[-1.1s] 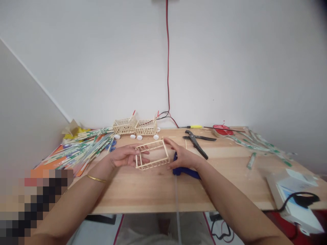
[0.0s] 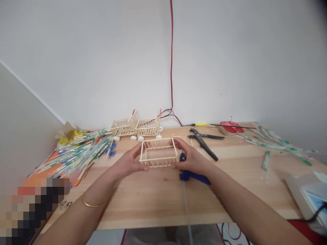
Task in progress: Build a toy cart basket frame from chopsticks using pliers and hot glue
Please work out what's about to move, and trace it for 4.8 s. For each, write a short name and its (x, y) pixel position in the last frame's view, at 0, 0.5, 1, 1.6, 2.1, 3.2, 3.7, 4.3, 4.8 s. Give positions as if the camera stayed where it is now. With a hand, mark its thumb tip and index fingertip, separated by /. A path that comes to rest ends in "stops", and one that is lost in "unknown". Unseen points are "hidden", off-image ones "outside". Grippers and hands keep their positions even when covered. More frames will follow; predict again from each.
chopstick basket frame without wheels: (159, 152) (159, 153) (158, 154) (151, 160) (154, 166) (149, 138) (146, 137) (132, 129) (133, 130)
left hand: (151, 169)/(153, 141) (150, 169)/(151, 143) (148, 163)/(152, 148) (129, 162)/(148, 153) (134, 167)/(150, 150) (141, 148)/(140, 137) (137, 147)/(138, 139) (112, 141)/(134, 139) (121, 142)/(130, 136)
right hand: (173, 167)/(170, 139) (172, 168)/(169, 141) (172, 167)/(167, 143) (180, 148)/(174, 144) (178, 154)/(172, 151) (175, 149)/(174, 146) (146, 159)/(148, 166) (160, 160)/(161, 157) (137, 157)/(139, 163)

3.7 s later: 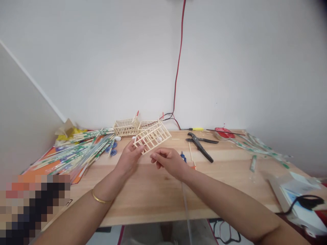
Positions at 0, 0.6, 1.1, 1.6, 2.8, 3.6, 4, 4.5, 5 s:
chopstick basket frame without wheels: (152, 137) (140, 129) (140, 130) (142, 131) (140, 131) (157, 150) stops
left hand: (143, 145)/(144, 139) (121, 139)/(140, 138) (129, 140)/(136, 136) (124, 137)/(140, 139) (123, 139)/(136, 135) (148, 162)/(146, 138) (148, 166)/(145, 141) (150, 164)/(140, 151) (149, 166)/(146, 139)
right hand: (152, 157)/(153, 164) (165, 158)/(165, 156) (144, 154)/(144, 161) (173, 138)/(167, 132) (177, 142)/(176, 137) (175, 162)/(170, 139) (174, 163)/(171, 140) stops

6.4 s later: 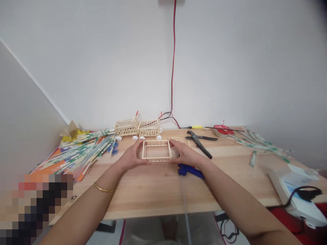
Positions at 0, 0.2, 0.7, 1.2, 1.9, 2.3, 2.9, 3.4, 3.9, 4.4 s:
chopstick basket frame without wheels: (156, 150) (156, 150) (158, 147) (157, 148) (154, 150) (154, 152) (160, 140) (163, 133) (156, 138) (161, 131)
left hand: (149, 163)/(146, 140) (149, 161)/(142, 135) (148, 160)/(142, 134) (148, 160)/(142, 134) (147, 161)/(145, 137) (145, 164)/(146, 139) (139, 146)/(142, 136) (140, 142)/(141, 151) (148, 148)/(149, 153) (155, 159)/(148, 166)
right hand: (172, 163)/(167, 141) (171, 161)/(168, 139) (172, 161)/(168, 139) (169, 162)/(167, 141) (168, 163)/(166, 147) (167, 163)/(166, 148) (176, 145)/(166, 145) (178, 136)/(168, 144) (171, 143)/(164, 145) (176, 135)/(167, 140)

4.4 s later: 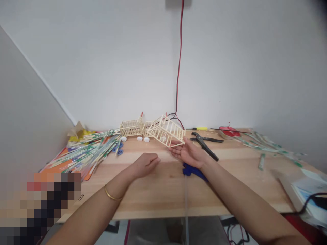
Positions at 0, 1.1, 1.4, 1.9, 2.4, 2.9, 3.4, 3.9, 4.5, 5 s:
chopstick basket frame without wheels: (167, 132) (187, 120) (182, 119) (178, 123) (170, 129) (171, 128) (169, 130) (169, 133) (162, 136) (167, 134)
left hand: (160, 159)/(153, 167) (107, 130)/(111, 139) (138, 139)/(139, 147) (154, 151)/(149, 159) (165, 149)/(157, 159) (169, 150)/(169, 151) (173, 149)/(176, 147) (167, 153)/(170, 153) (169, 154)/(172, 154) (165, 150)/(165, 155)
right hand: (182, 136)/(173, 141) (204, 125)/(194, 127) (199, 127)/(188, 132) (190, 132)/(182, 138) (180, 141)/(175, 141) (181, 140)/(176, 140) (177, 142)/(171, 139) (175, 147)/(171, 140) (171, 147)/(166, 143) (173, 144)/(173, 142)

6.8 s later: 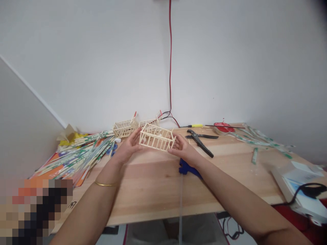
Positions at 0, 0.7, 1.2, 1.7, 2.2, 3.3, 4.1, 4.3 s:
chopstick basket frame without wheels: (157, 137) (155, 153) (156, 153) (156, 153) (156, 153) (156, 152) (140, 130) (132, 126)
left hand: (143, 145)/(143, 128) (146, 166)/(151, 146) (145, 162)/(149, 141) (145, 162)/(148, 139) (146, 162)/(148, 140) (145, 162)/(147, 140) (130, 141)/(136, 127) (123, 137)/(130, 125)
right hand: (169, 151)/(169, 135) (169, 167)/(168, 148) (168, 163)/(167, 140) (169, 164)/(167, 142) (169, 165)/(167, 142) (170, 163)/(169, 148) (169, 146)/(166, 144) (164, 151)/(164, 151)

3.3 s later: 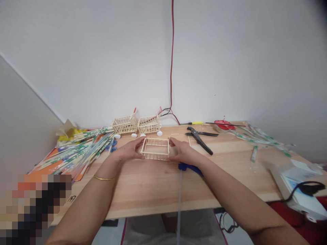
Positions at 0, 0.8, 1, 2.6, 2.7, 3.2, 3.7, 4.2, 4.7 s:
chopstick basket frame without wheels: (155, 148) (140, 126) (131, 122) (136, 124) (136, 124) (141, 127) (141, 125) (144, 129) (144, 129)
blue hot glue gun: (187, 166) (187, 166) (187, 166) (187, 166) (187, 166) (187, 166) (188, 162) (186, 150) (189, 150)
black pliers: (200, 138) (200, 138) (200, 138) (200, 138) (200, 138) (200, 138) (200, 138) (200, 138) (204, 133)
left hand: (144, 158)/(146, 136) (129, 137)/(136, 124) (122, 133)/(129, 121) (127, 134)/(132, 123) (126, 134)/(131, 122) (133, 137)/(136, 124) (133, 135)/(136, 123) (134, 137)/(137, 125) (134, 138)/(137, 125)
right hand: (169, 160)/(168, 145) (168, 143)/(166, 141) (163, 148)/(163, 148) (163, 145)/(163, 146) (161, 153)/(162, 155) (170, 178)/(169, 181) (207, 170)/(201, 168) (193, 155)/(187, 150) (199, 156)/(193, 140)

